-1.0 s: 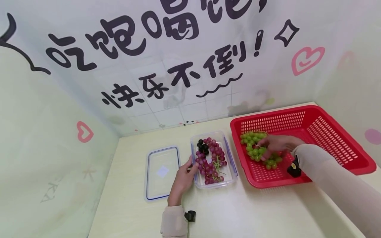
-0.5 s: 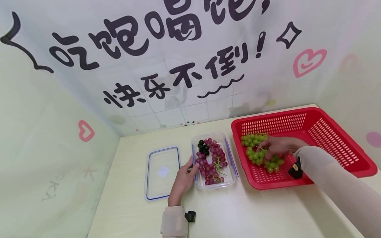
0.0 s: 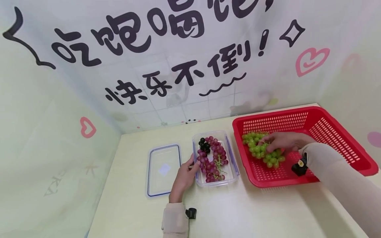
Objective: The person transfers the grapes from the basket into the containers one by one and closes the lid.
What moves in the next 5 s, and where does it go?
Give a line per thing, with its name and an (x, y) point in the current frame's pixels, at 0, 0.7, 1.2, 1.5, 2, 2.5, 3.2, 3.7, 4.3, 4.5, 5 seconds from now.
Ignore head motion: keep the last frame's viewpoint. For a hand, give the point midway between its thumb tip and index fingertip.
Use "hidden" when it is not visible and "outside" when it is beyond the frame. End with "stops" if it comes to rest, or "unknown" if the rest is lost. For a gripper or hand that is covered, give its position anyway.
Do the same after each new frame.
wide bunch of green grapes: (266, 153) (256, 140) (239, 139) (228, 143) (220, 149) (217, 155) (217, 163) (217, 165) (219, 164) stops
right hand: (256, 150) (247, 135) (230, 135) (220, 140) (213, 146) (208, 153) (208, 161) (208, 163) (211, 157) (212, 155) (214, 150)

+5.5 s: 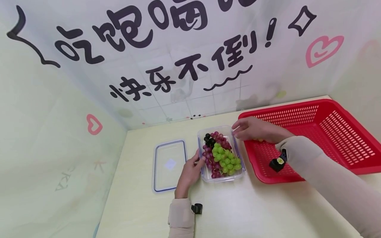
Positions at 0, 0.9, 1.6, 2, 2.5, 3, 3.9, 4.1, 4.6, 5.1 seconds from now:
long bunch of green grapes: (261, 139) (261, 139) (261, 139) (261, 139) (267, 137) (267, 137) (265, 129) (264, 127) (260, 122) (250, 120)
right hand: (228, 134) (245, 124) (256, 124) (256, 129) (256, 137) (257, 138) (258, 131) (257, 129) (255, 125) (246, 121)

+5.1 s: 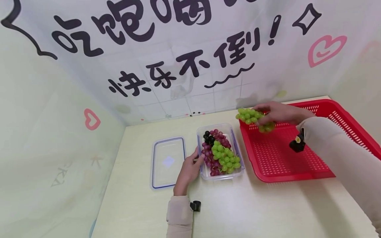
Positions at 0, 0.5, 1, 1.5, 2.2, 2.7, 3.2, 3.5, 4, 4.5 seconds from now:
long bunch of green grapes: (255, 119) (242, 116) (228, 119) (220, 121) (214, 131) (215, 135) stops
right hand: (247, 119) (234, 116) (221, 119) (213, 122) (206, 131) (208, 135) (207, 134) (208, 134) (208, 132) (206, 130)

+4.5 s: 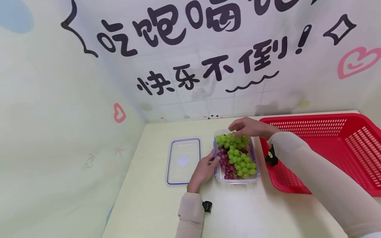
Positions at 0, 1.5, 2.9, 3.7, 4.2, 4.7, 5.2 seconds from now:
clear lid with blue rim: (184, 161) (184, 161) (184, 161) (180, 160) (183, 154) (186, 147) (192, 138)
left hand: (211, 151) (171, 145) (164, 161) (160, 161) (161, 158) (164, 150) (169, 143)
right hand: (225, 133) (195, 147) (196, 157) (192, 157) (194, 147) (197, 141) (204, 134)

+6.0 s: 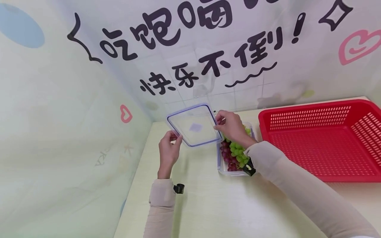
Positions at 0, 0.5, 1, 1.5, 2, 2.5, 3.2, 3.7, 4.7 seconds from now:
clear lid with blue rim: (195, 126) (199, 124) (204, 123) (219, 127) (228, 128) (233, 135) (235, 142) (235, 145) (235, 146)
left hand: (175, 136) (179, 132) (184, 129) (198, 130) (204, 128) (206, 134) (213, 139) (213, 132) (214, 133)
right hand: (210, 125) (215, 124) (221, 122) (236, 123) (242, 126) (245, 133) (238, 143) (239, 142) (245, 133)

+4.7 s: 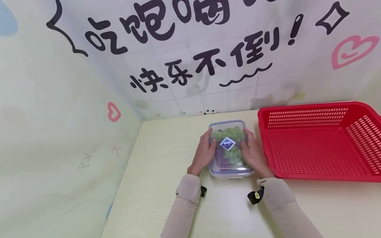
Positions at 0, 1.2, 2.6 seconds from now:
left hand: (208, 133) (208, 135) (208, 142)

